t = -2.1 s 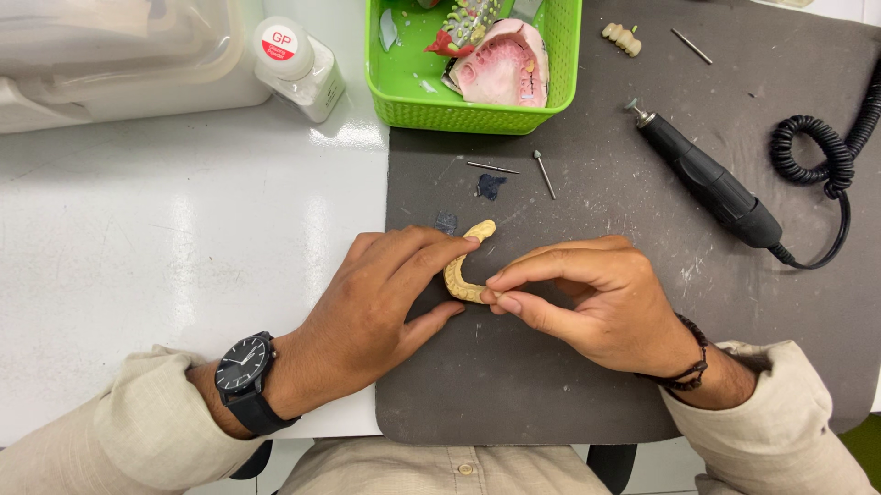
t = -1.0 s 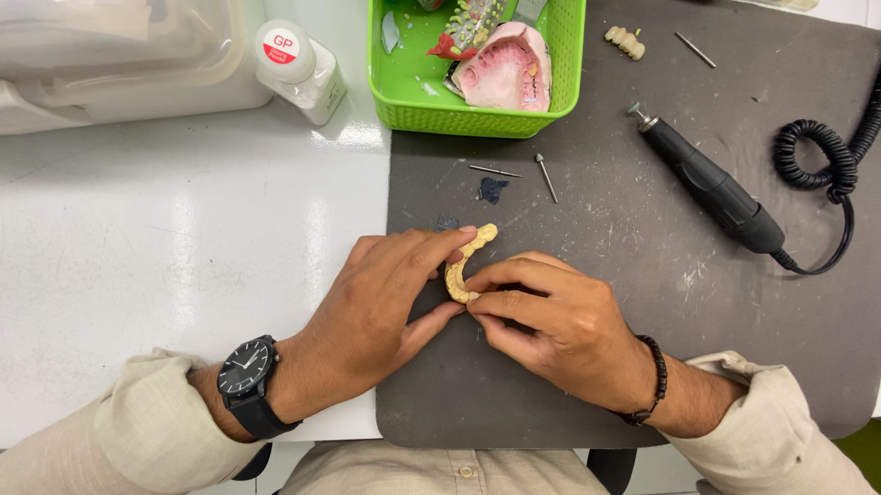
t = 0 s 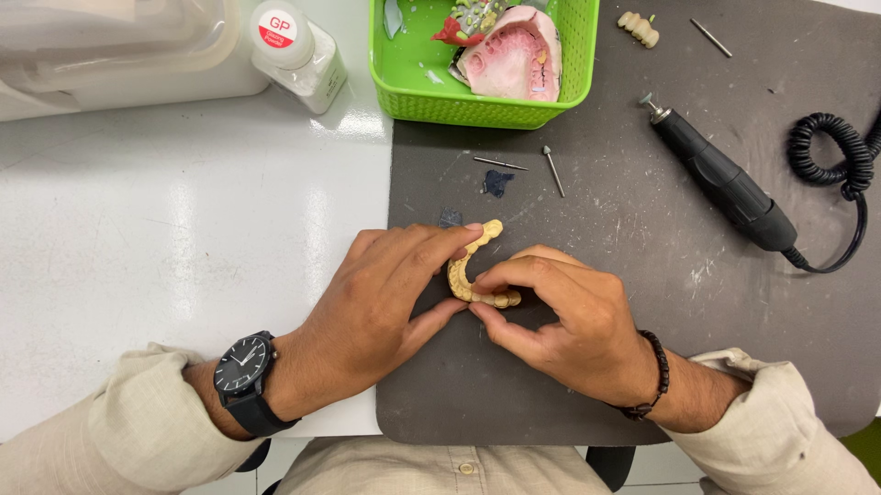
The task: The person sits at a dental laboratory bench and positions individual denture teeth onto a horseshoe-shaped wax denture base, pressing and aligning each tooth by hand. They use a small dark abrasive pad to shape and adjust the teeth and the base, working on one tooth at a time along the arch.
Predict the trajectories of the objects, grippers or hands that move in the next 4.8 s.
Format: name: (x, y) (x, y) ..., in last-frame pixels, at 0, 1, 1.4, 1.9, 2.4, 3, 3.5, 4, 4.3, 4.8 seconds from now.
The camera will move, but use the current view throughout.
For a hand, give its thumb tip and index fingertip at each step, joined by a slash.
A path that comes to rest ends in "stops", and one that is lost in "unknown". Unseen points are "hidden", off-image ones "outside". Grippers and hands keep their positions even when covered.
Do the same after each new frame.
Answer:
left hand: (461, 316)/(478, 227) (459, 316)/(478, 245) (458, 318)/(476, 247) (459, 316)/(479, 247) (457, 318)/(477, 250) (458, 317)/(478, 253) (458, 318)/(477, 266) (457, 359)/(426, 342) (510, 385)/(546, 308) (483, 291)/(509, 221)
right hand: (478, 310)/(488, 277) (477, 307)/(489, 278) (476, 305)/(489, 278) (476, 310)/(489, 280) (483, 320)/(488, 290) (474, 319)/(475, 290) (520, 310)/(511, 230) (789, 260)/(552, 156) (803, 237)/(528, 173) (792, 180)/(569, 98)

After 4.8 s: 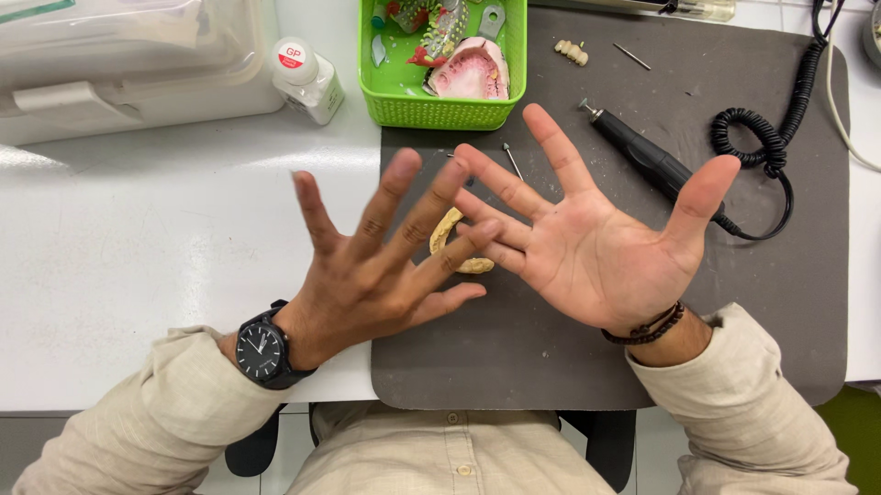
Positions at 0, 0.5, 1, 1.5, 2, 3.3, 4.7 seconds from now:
yellow horseshoe-shaped dental arch: (440, 247) (440, 247) (447, 263) (449, 274) (459, 278) (442, 273) (442, 273)
left hand: (474, 292)/(490, 222) (420, 240)/(451, 231) (448, 301)/(455, 269) (452, 315)/(454, 286) (456, 314)/(459, 266) (325, 185)/(331, 124) (273, 257)/(275, 166)
right hand: (728, 168)/(530, 112) (578, 185)/(598, 90) (486, 302)/(483, 267) (473, 312)/(473, 290) (489, 301)/(481, 269) outside (579, 321)/(581, 219)

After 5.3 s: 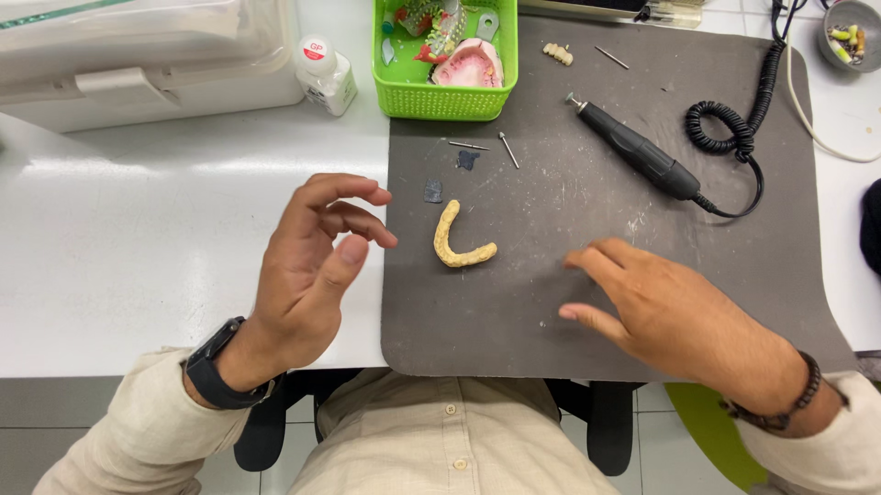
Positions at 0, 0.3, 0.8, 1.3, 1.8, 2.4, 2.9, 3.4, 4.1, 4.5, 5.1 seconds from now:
left hand: (361, 240)/(369, 189) (403, 237)/(407, 198) (427, 254)/(426, 218) (450, 326)/(457, 305) (455, 318)/(453, 296) (452, 313)/(456, 295) (456, 319)/(461, 293) (412, 239)/(419, 196) (451, 317)/(460, 287) (441, 293)/(442, 257) (462, 325)/(474, 281)
right hand: (571, 319)/(571, 263) (621, 280)/(602, 250) (547, 229)/(531, 220) (495, 301)/(486, 275) (532, 252)/(516, 242) (475, 315)/(479, 294) (478, 313)/(477, 291) (496, 311)/(492, 277) (524, 274)/(512, 244) (487, 313)/(484, 289) (487, 312)/(486, 287)

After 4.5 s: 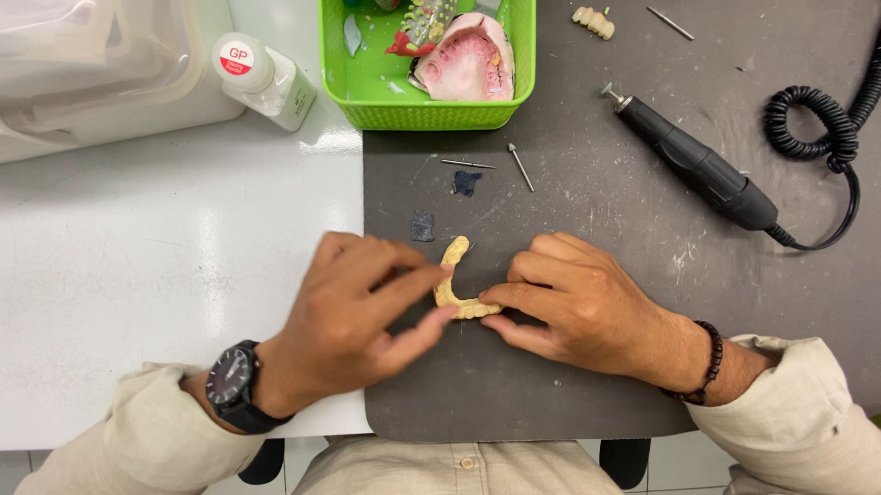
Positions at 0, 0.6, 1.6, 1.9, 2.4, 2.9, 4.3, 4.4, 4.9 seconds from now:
small ivory denture tooth: hidden hidden (474, 318) (479, 318) (491, 314) (511, 271) (518, 258) (518, 258) (507, 297)
left hand: (442, 313)/(441, 277) (467, 343)/(480, 299) (463, 342)/(465, 324) (466, 344)/(469, 322) (463, 342)/(468, 317) (456, 347)/(458, 333) (464, 344)/(465, 318) (463, 345)/(464, 318) (448, 354)/(476, 327)
right hand: (495, 324)/(492, 302) (496, 321)/(493, 297) (488, 332)/(487, 314) (493, 329)/(492, 312) (501, 328)/(500, 306) (516, 286)/(517, 262) (499, 323)/(495, 299) (531, 282)/(524, 255) (512, 308)/(513, 289)

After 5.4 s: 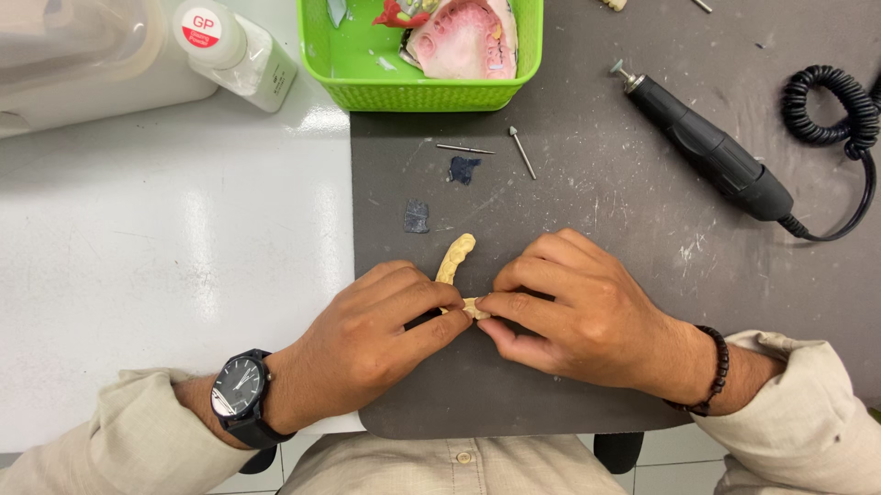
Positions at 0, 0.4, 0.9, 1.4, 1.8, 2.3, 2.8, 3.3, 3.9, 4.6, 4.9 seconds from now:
yellow horseshoe-shaped dental arch: (452, 290) (452, 291) (453, 290) (458, 289) (455, 284) (461, 310) (486, 282) (484, 300) (487, 318) (478, 318) (492, 302)
left hand: (444, 339)/(465, 316) (442, 341)/(463, 317) (456, 336)/(464, 310) (462, 332)/(469, 298) (451, 326)/(462, 310) (457, 360)/(443, 336) (461, 319)/(452, 273) (460, 317)/(451, 291) (467, 349)/(470, 317) (471, 336)/(459, 303) (468, 318)/(462, 275)
right hand: (491, 326)/(488, 308) (491, 328)/(484, 308) (487, 325)/(482, 291) (487, 323)/(489, 293) (488, 324)/(497, 283) (501, 359)/(523, 290) (499, 311)/(513, 281) (506, 348)/(501, 320) (502, 334)/(484, 293) (490, 336)/(487, 287) (512, 313)/(491, 269)

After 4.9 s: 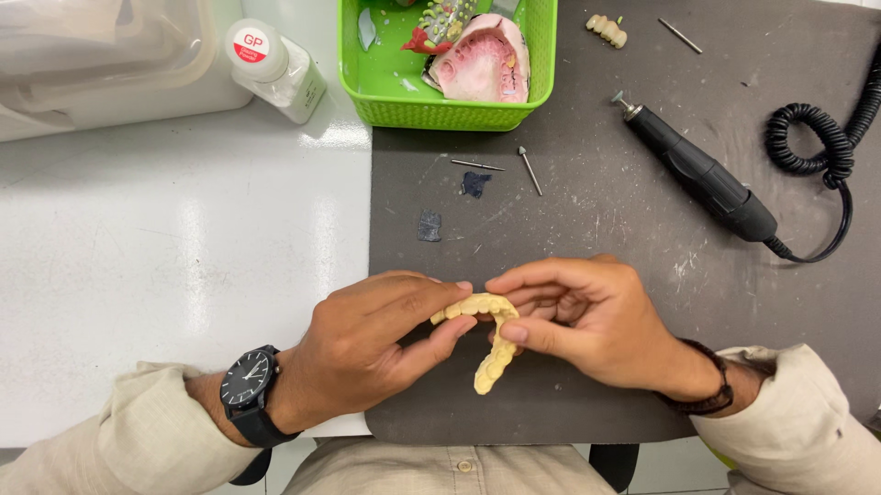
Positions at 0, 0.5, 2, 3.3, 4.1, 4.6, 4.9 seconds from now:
yellow horseshoe-shaped dental arch: (494, 313) (503, 311) (497, 283) (484, 294) (485, 274) (480, 276) (476, 274)
left hand: (471, 329)/(467, 286) (468, 338)/(468, 291) (419, 253)/(399, 255) (393, 255)/(396, 212) (442, 302)/(456, 255) (433, 291)/(464, 268) (432, 287)/(456, 266)
right hand: (512, 326)/(492, 283) (524, 290)/(492, 294) (503, 285)/(505, 267) (493, 295)/(515, 216) (482, 271)/(483, 244) (481, 269)/(479, 253) (475, 266)/(473, 251)

